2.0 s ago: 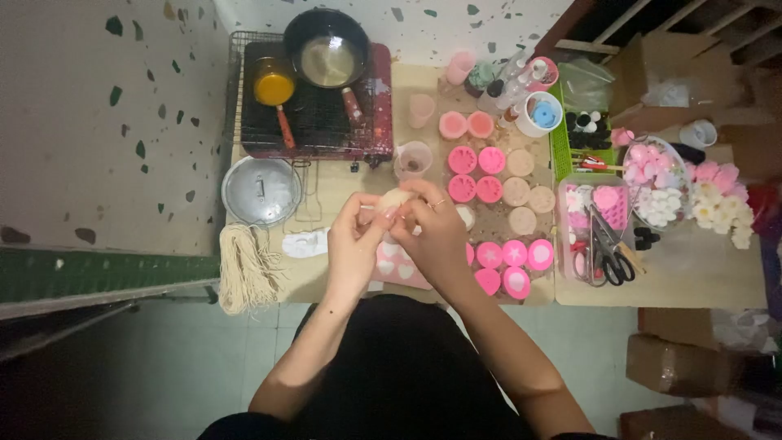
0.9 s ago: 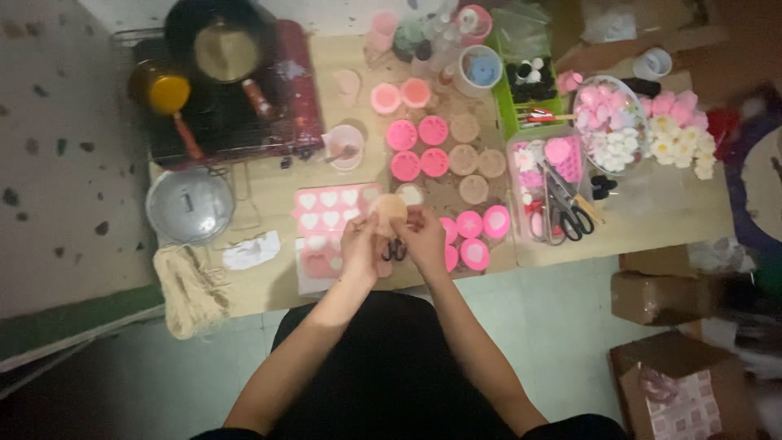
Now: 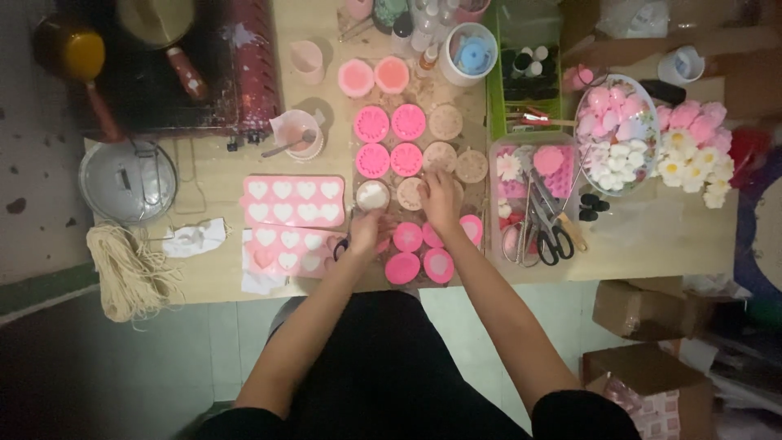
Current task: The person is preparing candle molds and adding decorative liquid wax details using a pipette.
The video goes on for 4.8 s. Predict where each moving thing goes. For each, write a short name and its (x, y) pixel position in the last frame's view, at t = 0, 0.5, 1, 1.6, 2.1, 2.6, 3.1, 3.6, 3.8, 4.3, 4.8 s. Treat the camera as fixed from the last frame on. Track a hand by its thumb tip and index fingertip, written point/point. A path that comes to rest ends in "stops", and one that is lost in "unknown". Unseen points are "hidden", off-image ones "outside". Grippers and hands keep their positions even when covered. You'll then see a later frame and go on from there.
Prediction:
beige round silicone mold: (373, 197) (376, 191) (378, 190) (371, 186) (368, 214) (375, 232) (372, 241) (382, 245) (382, 246) (380, 273) (380, 278)
white wax daisy: (373, 197) (377, 191) (379, 190) (371, 184) (368, 214) (375, 232) (372, 243) (382, 245) (382, 247) (380, 273) (380, 278)
left hand: (382, 210)/(390, 211) (368, 203)/(361, 176) (378, 201)/(364, 169) (385, 204)/(356, 168) (385, 231)/(355, 187) (373, 224)/(376, 204) (362, 227)/(379, 213) (385, 236)/(394, 220) (379, 230)/(398, 216) (381, 277)/(391, 255) (383, 283)/(389, 259)
right hand: (421, 186)/(425, 176) (418, 194)/(416, 188) (418, 194)/(416, 189) (424, 208)/(421, 203) (416, 194)/(420, 192) (392, 238)/(388, 229) (399, 255)/(395, 255) (400, 247)/(400, 243) (410, 255)/(406, 254) (407, 269)/(415, 265) (399, 268)/(414, 266)

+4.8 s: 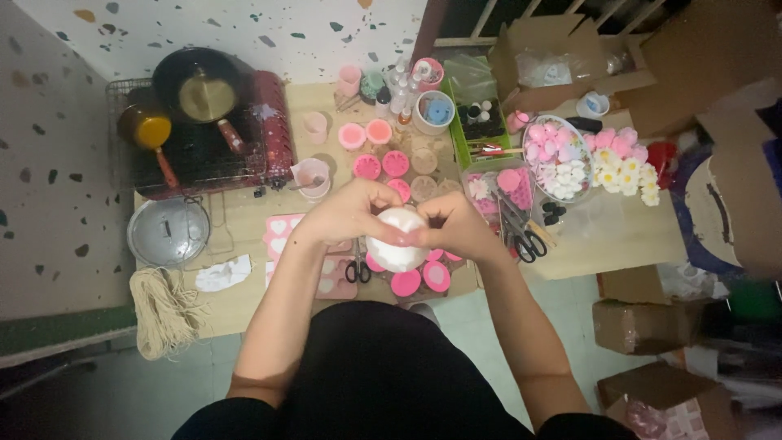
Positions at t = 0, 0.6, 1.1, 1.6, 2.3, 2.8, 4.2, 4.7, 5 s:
beige round silicone mold: (398, 240) (404, 186) (404, 214) (412, 207) (422, 183) (410, 209) (419, 183) (462, 195) (497, 207)
white wax daisy: (398, 240) (408, 188) (404, 214) (413, 207) (425, 186) (410, 210) (422, 188) (464, 195) (500, 208)
left hand: (401, 243)/(403, 226) (403, 188)/(399, 177) (404, 224)/(414, 206) (413, 214)/(425, 189) (418, 181)/(426, 175) (411, 196)/(425, 193) (414, 177)/(419, 174) (441, 173)/(450, 183) (471, 190)/(478, 193)
right hand: (411, 239)/(423, 239) (449, 188)/(431, 206) (430, 218)/(420, 226) (426, 228)/(422, 215) (423, 211)/(426, 199) (434, 221)/(422, 230) (422, 220)/(488, 171) (437, 208)/(510, 164) (476, 223)/(547, 179)

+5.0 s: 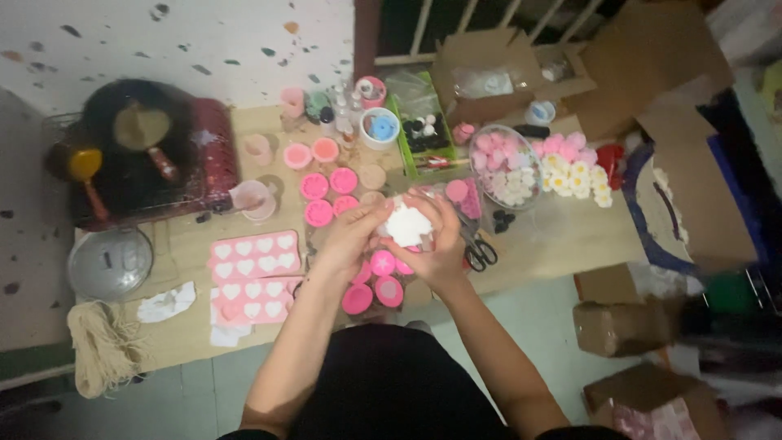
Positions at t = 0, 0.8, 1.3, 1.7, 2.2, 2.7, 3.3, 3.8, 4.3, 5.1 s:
beige round silicone mold: (404, 224) (463, 254) (542, 230) (599, 194) (600, 176) (471, 181) (259, 333) (213, 376) (198, 369) (150, 284)
white wax daisy: (407, 225) (462, 252) (614, 205) (619, 175) (580, 189) hidden hidden hidden hidden hidden
white crumpled tissue: (166, 303) (166, 303) (166, 303) (166, 303) (166, 303) (166, 303) (166, 303) (143, 308) stops
left hand: (383, 208)/(393, 210) (441, 230)/(454, 235) (537, 215)/(541, 219) (584, 186)/(583, 188) (580, 171)/(580, 172) (453, 182)/(456, 180) (244, 345)/(251, 343) (197, 394)/(210, 390) (183, 389)/(194, 383) (130, 299)/(141, 299)
right hand: (383, 241)/(437, 195) (461, 268)/(477, 230) (591, 224)/(635, 191) (635, 173)/(618, 169) (582, 195)/(584, 186) (603, 139)/(600, 146) (226, 280)/(220, 264) (141, 320)/(148, 315) (177, 263)/(170, 262) (178, 197)/(175, 196)

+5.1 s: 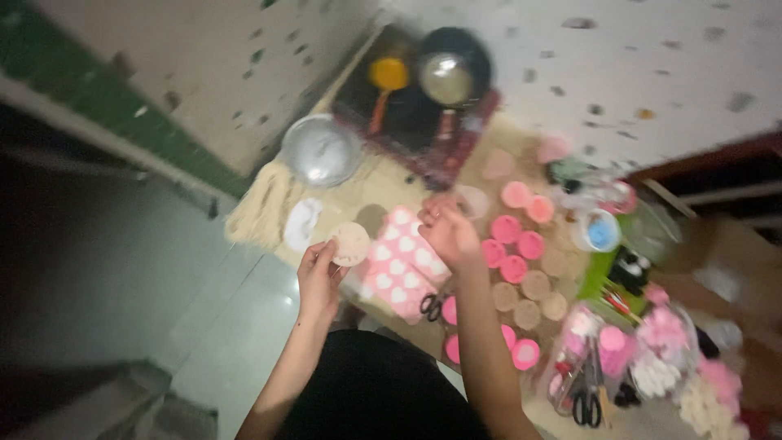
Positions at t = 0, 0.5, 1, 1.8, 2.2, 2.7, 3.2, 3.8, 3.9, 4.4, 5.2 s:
beige round silicone mold: (348, 243) (535, 221) (572, 192) (534, 278) (526, 296) (529, 262) (567, 307) (560, 298) (559, 297) (564, 301) (567, 302)
left hand: (329, 244)/(331, 246) (500, 205)/(498, 204) (542, 168)/(549, 164) (547, 238)/(547, 258) (540, 250)/(539, 270) (504, 217)/(525, 228) (538, 266)/(541, 255) (536, 287)/(539, 261) (534, 291)/(538, 261) (544, 296)/(545, 271) (543, 297)/(546, 276)
right hand: (432, 207)/(431, 203) (714, 320)/(694, 323) (722, 268)/(699, 271) (660, 310)/(650, 313) (646, 319)/(632, 320) (582, 318)/(590, 312) (568, 310)/(578, 308) (552, 305)/(565, 304) (549, 306)/(561, 304) (544, 300)/(557, 299) (541, 301)/(548, 302)

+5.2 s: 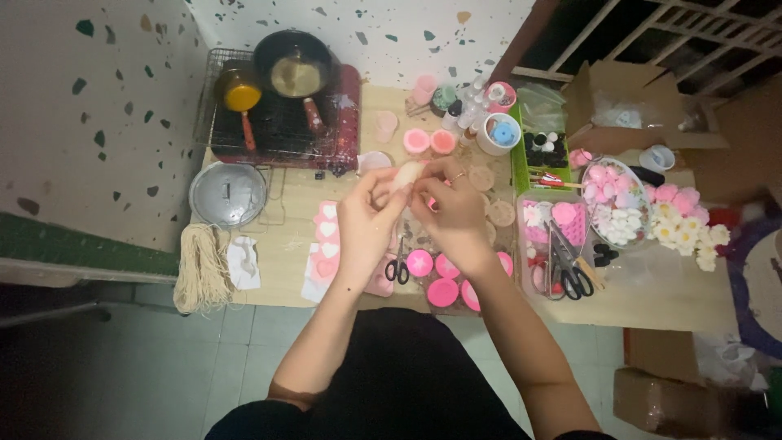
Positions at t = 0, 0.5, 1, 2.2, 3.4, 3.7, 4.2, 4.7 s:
beige round silicone mold: (407, 178) (428, 203) (419, 203) (431, 229) (442, 216) stops
left hand: (405, 189)/(402, 172) (418, 204)/(407, 167) (409, 209)/(402, 186) (420, 241)/(419, 235) (390, 254)/(411, 247) (443, 222)/(476, 221) (465, 249)/(476, 249) (342, 407)/(340, 397)
right hand: (413, 194)/(417, 192) (432, 204)/(428, 196) (425, 211)/(427, 204) (438, 238)/(442, 236) (397, 277)/(390, 260) (448, 234)/(431, 230) (492, 261)/(500, 244) (540, 260)/(541, 255)

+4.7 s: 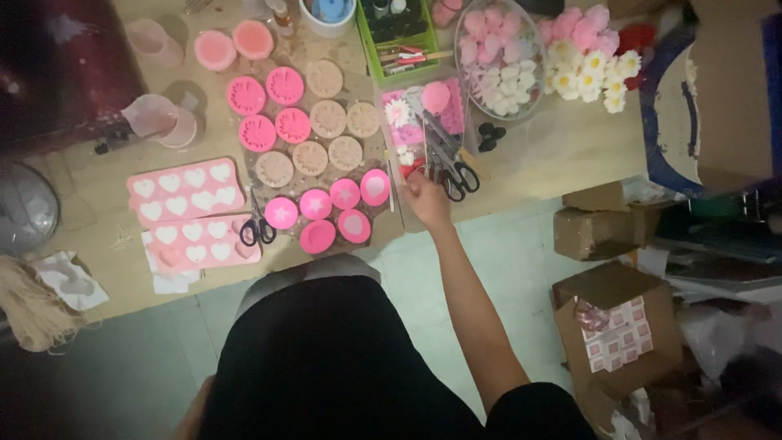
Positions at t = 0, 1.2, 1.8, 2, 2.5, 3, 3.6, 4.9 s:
small pink plastic cup: (155, 42) (155, 42) (189, 37) (179, 35) (164, 41) (146, 47) hidden hidden
black saucepan with wooden handle: outside outside outside outside outside outside outside (154, 51)
left hand: (243, 375)/(244, 362) (207, 336)/(220, 333) (204, 373)/(216, 366) (201, 370)/(214, 365) (195, 341)/(214, 350) (200, 353)/(216, 348) (189, 350)/(209, 345) (197, 350)/(211, 344)
right hand: (406, 184)/(409, 175) (398, 150)/(405, 146) (190, 52)/(173, 0) (175, 50)/(174, 11) (59, 42)/(91, 48) (46, 60)/(57, 56) (175, 84)/(183, 85) (244, 129)/(257, 127)

